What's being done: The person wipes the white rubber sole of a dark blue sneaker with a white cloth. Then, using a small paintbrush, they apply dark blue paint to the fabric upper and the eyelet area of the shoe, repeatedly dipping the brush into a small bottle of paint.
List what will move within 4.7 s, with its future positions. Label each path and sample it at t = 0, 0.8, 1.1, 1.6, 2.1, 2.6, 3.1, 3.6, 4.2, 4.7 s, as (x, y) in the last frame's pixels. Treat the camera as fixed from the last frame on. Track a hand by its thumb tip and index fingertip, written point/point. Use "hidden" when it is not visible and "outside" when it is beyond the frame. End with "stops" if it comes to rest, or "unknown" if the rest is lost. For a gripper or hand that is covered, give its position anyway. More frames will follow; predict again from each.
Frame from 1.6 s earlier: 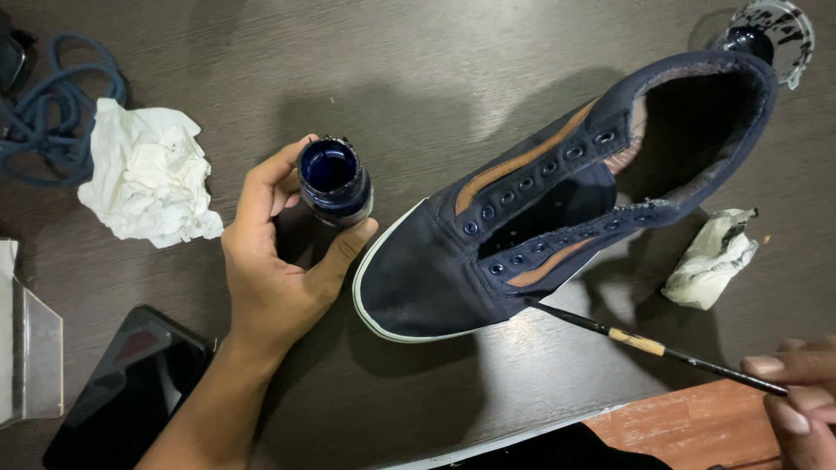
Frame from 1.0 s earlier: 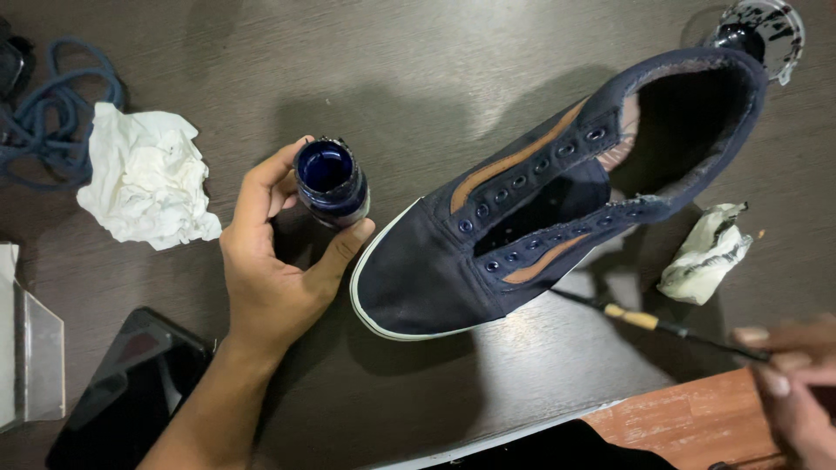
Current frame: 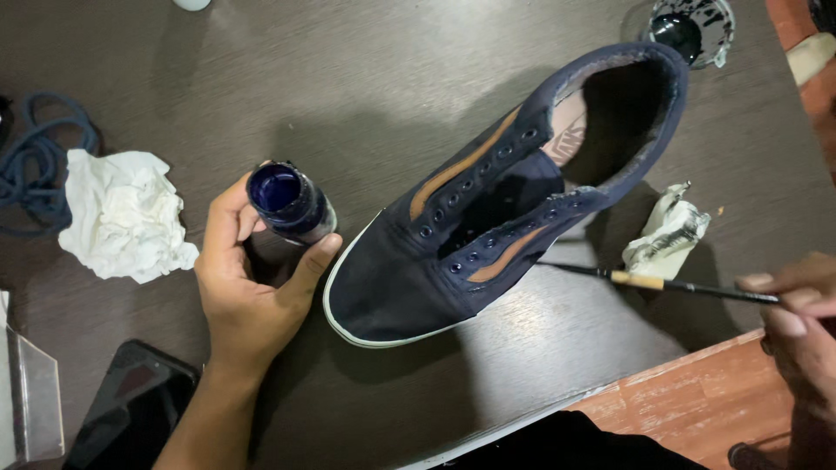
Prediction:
thin black paintbrush with tan band: (677, 286) (673, 285) (682, 260) (688, 272) (691, 258) (710, 240) (666, 308) (628, 333) (638, 308) (654, 291)
right hand: (766, 307)/(753, 298) (764, 306)/(762, 310) (771, 282)/(782, 284) (790, 294)/(800, 296) (787, 283)/(804, 282) (806, 267)/(817, 253) (767, 328)/(759, 320) (714, 368)/(721, 365) (725, 347)/(733, 341) (740, 323)/(748, 321)

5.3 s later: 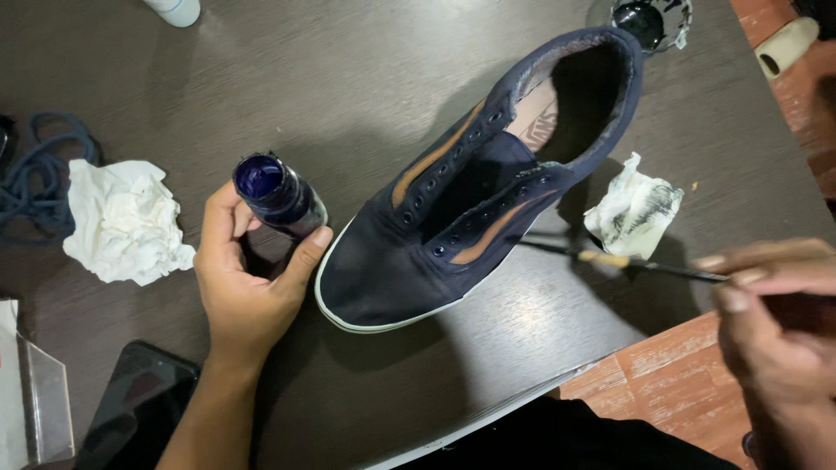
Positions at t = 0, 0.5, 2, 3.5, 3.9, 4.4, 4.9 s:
small bottle of dark blue paint: (280, 197) (282, 198) (283, 196) (325, 294) (330, 286) (335, 279) (270, 227)
thin black paintbrush with tan band: (643, 265) (643, 265) (725, 238) (573, 323) (587, 272) (625, 243) (721, 251)
left hand: (324, 231)/(264, 180) (327, 231)/(266, 180) (325, 235)/(257, 175) (293, 268)/(281, 257) (261, 271)/(282, 259) (298, 259)/(284, 245) (290, 255)/(228, 200)
right hand: (716, 272)/(732, 281) (726, 272)/(739, 282) (812, 267)/(803, 250) (684, 384)/(666, 337) (703, 273)/(721, 252) (739, 237)/(745, 220) (818, 286)/(797, 256)

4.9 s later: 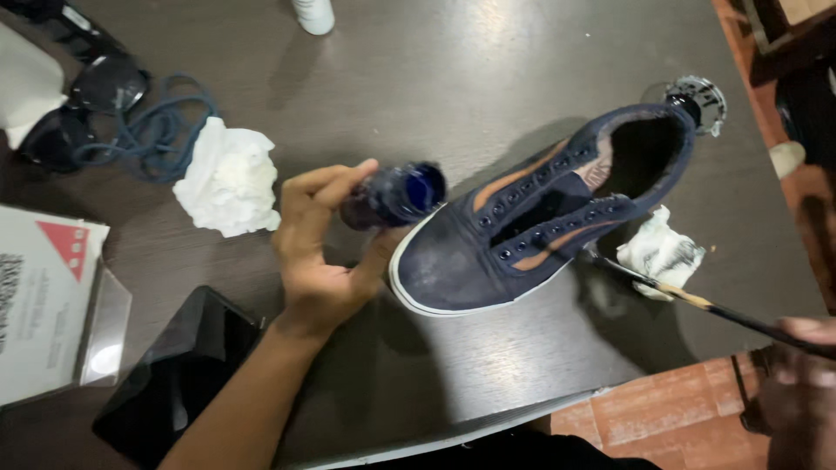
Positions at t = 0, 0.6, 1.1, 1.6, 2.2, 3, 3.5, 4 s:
thin black paintbrush with tan band: (722, 312) (642, 302) (646, 295) (658, 296) (663, 298) (652, 290) (655, 300) (655, 292)
right hand: (806, 353)/(788, 326) (707, 336)/(724, 354) (718, 332)/(734, 344) (723, 331)/(742, 342) (728, 335)/(747, 347) (712, 329)/(723, 343) (709, 336)/(725, 352) (714, 337)/(717, 345)

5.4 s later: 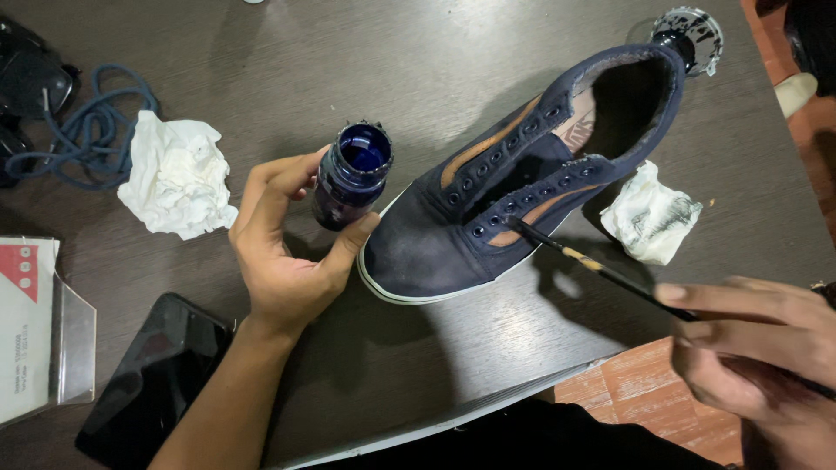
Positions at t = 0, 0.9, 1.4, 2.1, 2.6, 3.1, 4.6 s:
thin black paintbrush with tan band: (624, 283) (642, 271) (638, 269) (674, 258) (644, 274) (659, 273) (622, 266)
right hand: (683, 317)/(679, 329) (697, 317)/(697, 320) (686, 309)/(699, 321) (737, 300)/(743, 316) (707, 297)/(720, 313) (723, 302)/(737, 319) (693, 302)/(699, 301)

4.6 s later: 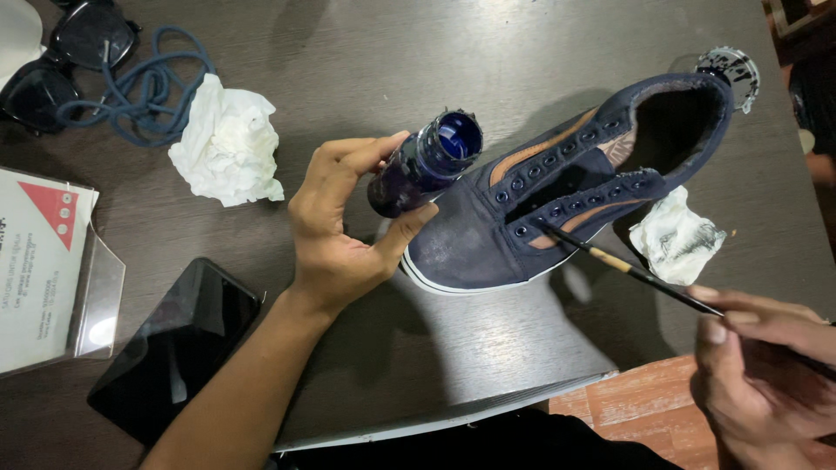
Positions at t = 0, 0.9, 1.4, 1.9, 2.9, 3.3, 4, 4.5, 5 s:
small bottle of dark blue paint: (423, 164) (423, 165) (422, 163) (420, 170) (454, 211) (462, 213) (458, 202) (459, 203) (422, 153)
thin black paintbrush with tan band: (652, 281) (645, 301) (651, 298) (703, 318) (628, 325) (625, 324) (597, 321) (604, 310) (708, 261)
left hand: (436, 202)/(402, 141) (435, 203)/(403, 141) (433, 202)/(401, 140) (412, 184)/(392, 128) (409, 186)/(446, 177) (423, 197)/(436, 162) (421, 208)/(427, 168) (409, 220)/(427, 164) (394, 189)/(386, 132)
right hand: (719, 320)/(726, 319) (725, 335)/(712, 323) (724, 311)/(743, 335) (774, 337)/(779, 385) (728, 375)/(702, 392) (707, 390)/(707, 380) (670, 423)/(663, 354) (672, 405)/(675, 364) (782, 298)/(811, 306)

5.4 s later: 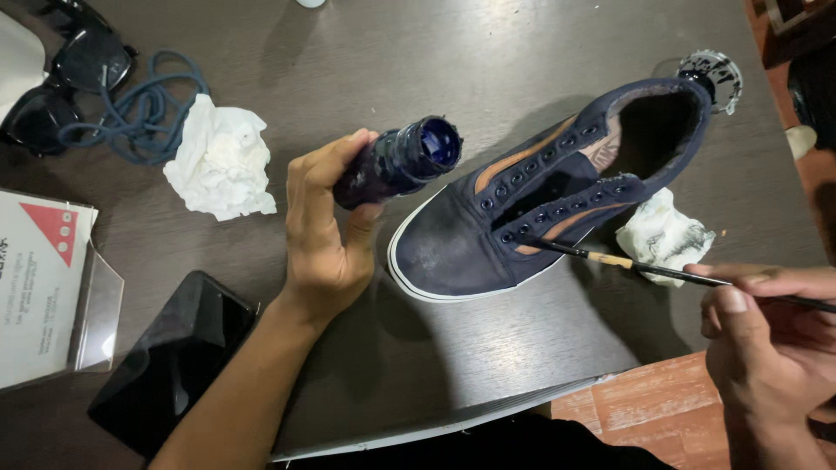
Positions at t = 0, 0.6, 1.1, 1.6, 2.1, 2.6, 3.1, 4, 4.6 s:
thin black paintbrush with tan band: (660, 270) (642, 276) (641, 284) (645, 283) (647, 288) (646, 285) (643, 287) (650, 278) (640, 282)
left hand: (374, 199)/(360, 142) (380, 204)/(371, 147) (382, 208)/(375, 148) (386, 208)/(375, 149) stops
right hand: (729, 285)/(754, 294) (705, 292)/(725, 309) (698, 307)/(716, 319) (711, 309)/(726, 323) (710, 310)/(728, 324) (709, 307)/(731, 320) (714, 310)/(732, 326) (712, 301)/(734, 313) (691, 300)/(698, 323)

